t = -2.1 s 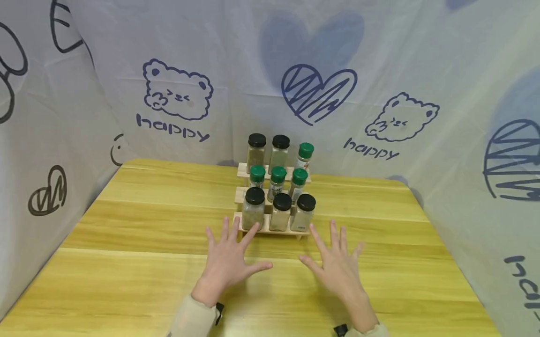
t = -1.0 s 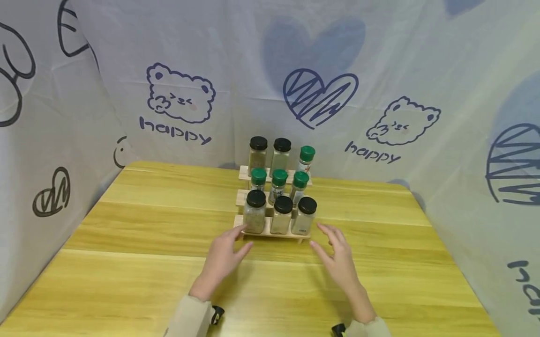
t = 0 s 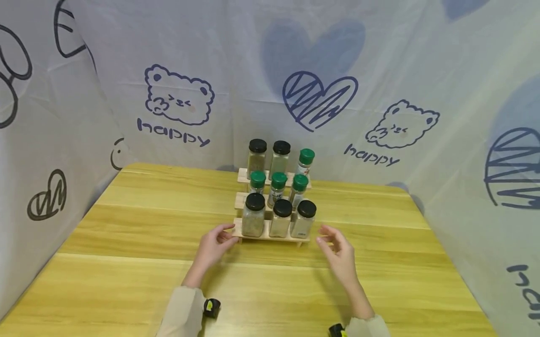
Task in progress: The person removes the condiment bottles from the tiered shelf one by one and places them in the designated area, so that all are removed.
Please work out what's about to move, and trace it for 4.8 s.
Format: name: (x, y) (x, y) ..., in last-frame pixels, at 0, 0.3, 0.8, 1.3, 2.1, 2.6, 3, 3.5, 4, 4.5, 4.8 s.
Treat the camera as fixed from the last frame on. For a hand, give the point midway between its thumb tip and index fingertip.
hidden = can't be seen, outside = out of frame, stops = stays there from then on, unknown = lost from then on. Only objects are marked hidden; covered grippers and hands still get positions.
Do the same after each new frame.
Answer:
small black-lidded jar of grayish powder: (303, 219) (303, 219) (303, 219) (303, 219) (303, 219) (303, 218) (305, 219) (319, 214) (329, 211) (328, 209) (323, 208)
right hand: (315, 229) (315, 228) (314, 221) (310, 210) (304, 208) (303, 208) (305, 207) (318, 202) (330, 199) (328, 197) (322, 195)

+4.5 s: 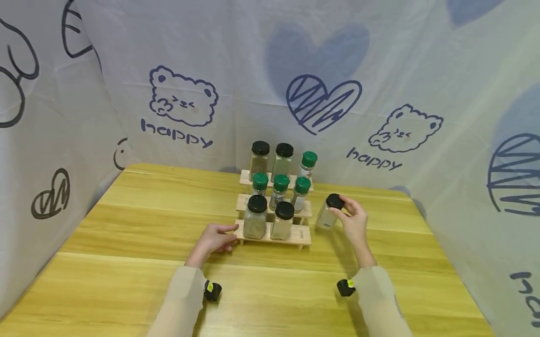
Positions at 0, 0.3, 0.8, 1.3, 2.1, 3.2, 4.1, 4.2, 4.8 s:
right hand: (330, 200) (324, 198) (320, 200) (320, 200) (331, 198) (300, 209) (282, 211) stops

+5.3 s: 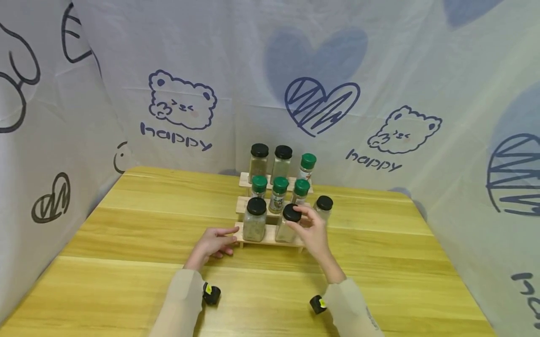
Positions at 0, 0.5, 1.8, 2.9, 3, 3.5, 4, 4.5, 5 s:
small black-lidded jar of beige powder: (289, 223) (300, 225) (339, 228) (343, 221) (342, 220) (336, 216) stops
right hand: (287, 213) (301, 214) (337, 215) (342, 209) (341, 208) (335, 205) (335, 205) (342, 202) (334, 204)

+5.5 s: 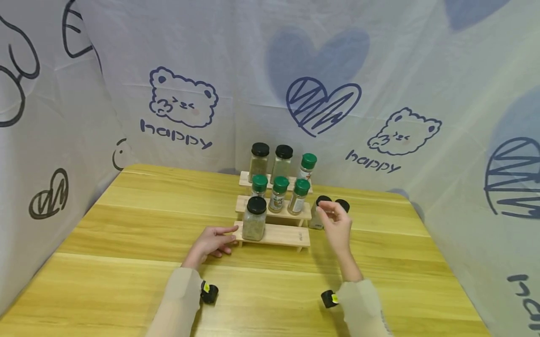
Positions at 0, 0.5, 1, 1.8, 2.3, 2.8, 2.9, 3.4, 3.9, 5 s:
large black-lidded glass spice jar: (254, 218) (254, 218) (254, 218) (254, 218) (254, 218) (255, 219) (254, 219) (260, 221) (273, 223) (307, 226)
right hand: (315, 204) (293, 206) (269, 207) (256, 209) (255, 211) (255, 211) (255, 211) (260, 214) (273, 216) (309, 219)

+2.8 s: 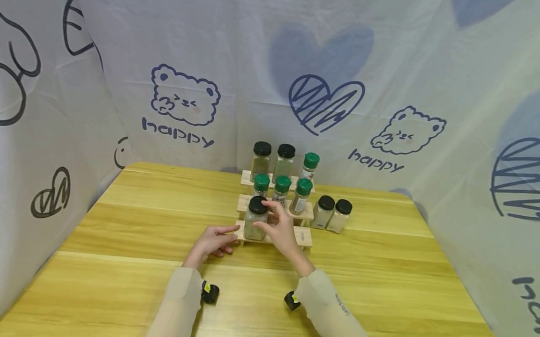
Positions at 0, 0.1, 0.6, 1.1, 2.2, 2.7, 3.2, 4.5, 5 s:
large black-lidded glass spice jar: (256, 218) (256, 218) (261, 221) (275, 223) (309, 226) (326, 231) (344, 232) (358, 220) (359, 218)
right hand: (257, 210) (257, 210) (262, 213) (275, 216) (312, 219) (329, 224) (346, 224) (358, 211) (360, 211)

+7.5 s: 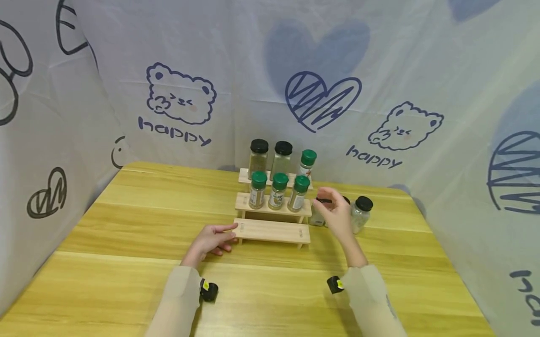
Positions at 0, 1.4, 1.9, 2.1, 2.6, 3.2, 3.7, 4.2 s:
green-capped spice bottle: (299, 193) (306, 194) (321, 199) (327, 203) (330, 215) (325, 221) stops
right hand: (311, 193) (307, 186) (322, 190) (328, 195) (328, 206) (323, 214) stops

